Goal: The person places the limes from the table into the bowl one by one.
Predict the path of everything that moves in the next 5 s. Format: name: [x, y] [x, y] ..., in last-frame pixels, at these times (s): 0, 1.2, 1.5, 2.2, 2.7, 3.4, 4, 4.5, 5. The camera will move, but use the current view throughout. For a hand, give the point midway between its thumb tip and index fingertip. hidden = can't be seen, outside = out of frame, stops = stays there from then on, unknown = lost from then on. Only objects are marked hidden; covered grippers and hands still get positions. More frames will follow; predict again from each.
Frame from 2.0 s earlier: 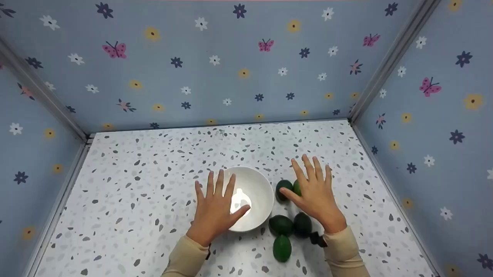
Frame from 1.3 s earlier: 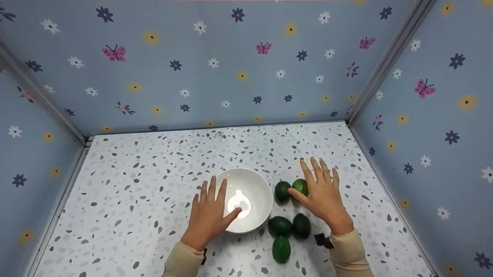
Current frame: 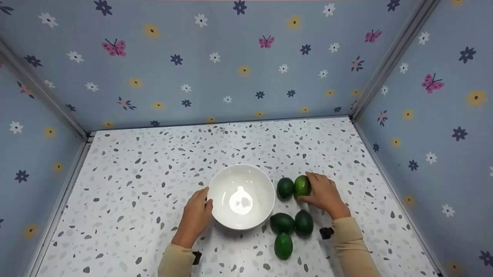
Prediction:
large glossy green lime: [303, 187] [288, 178] [266, 182] [239, 199] stops
right hand: [297, 181] [283, 174] [261, 178] [234, 195] [238, 189] [273, 174] [278, 182] stops

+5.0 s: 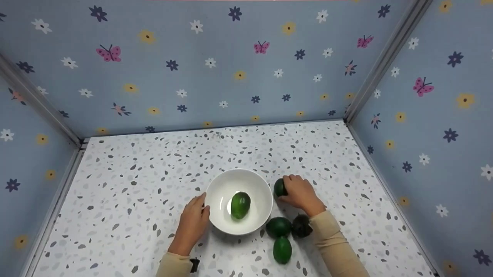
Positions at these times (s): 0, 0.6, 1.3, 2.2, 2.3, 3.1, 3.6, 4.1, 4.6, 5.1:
dark green lime: [281, 189] [278, 179] [258, 199] [239, 213] stops
dark green lime: [301, 225] [301, 225] [301, 225] [301, 225] [301, 225] [301, 225] [302, 225] [304, 223] [297, 201] [263, 191]
right hand: [276, 187] [273, 176] [253, 197] [271, 187] [281, 187] [298, 217] [296, 220] [298, 217] [291, 197] [259, 188]

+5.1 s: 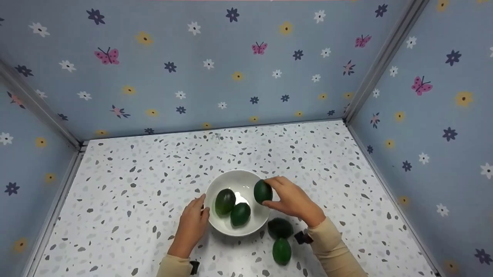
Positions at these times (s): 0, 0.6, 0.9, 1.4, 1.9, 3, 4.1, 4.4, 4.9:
dark green lime: [263, 192] [255, 198] [251, 203] stops
bright green lime: [282, 251] [282, 251] [282, 251] [282, 251] [282, 251] [280, 253] [266, 207] [255, 188] [244, 185]
right hand: [258, 189] [249, 195] [252, 194] [270, 212] [274, 246] [275, 248] [262, 204] [251, 185] [241, 183]

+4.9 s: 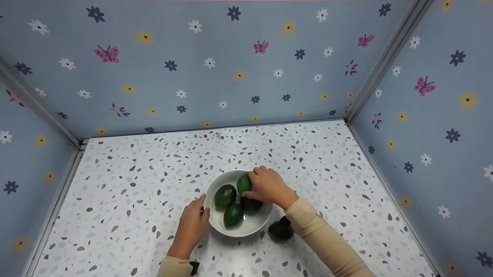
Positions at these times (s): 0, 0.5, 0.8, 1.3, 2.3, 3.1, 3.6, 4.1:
dark green lime: [280, 231] [280, 231] [280, 231] [280, 231] [283, 230] [284, 211] [258, 208] [254, 215]
right hand: [241, 183] [253, 180] [266, 189] [277, 215] [280, 226] [282, 209] [255, 206] [249, 208]

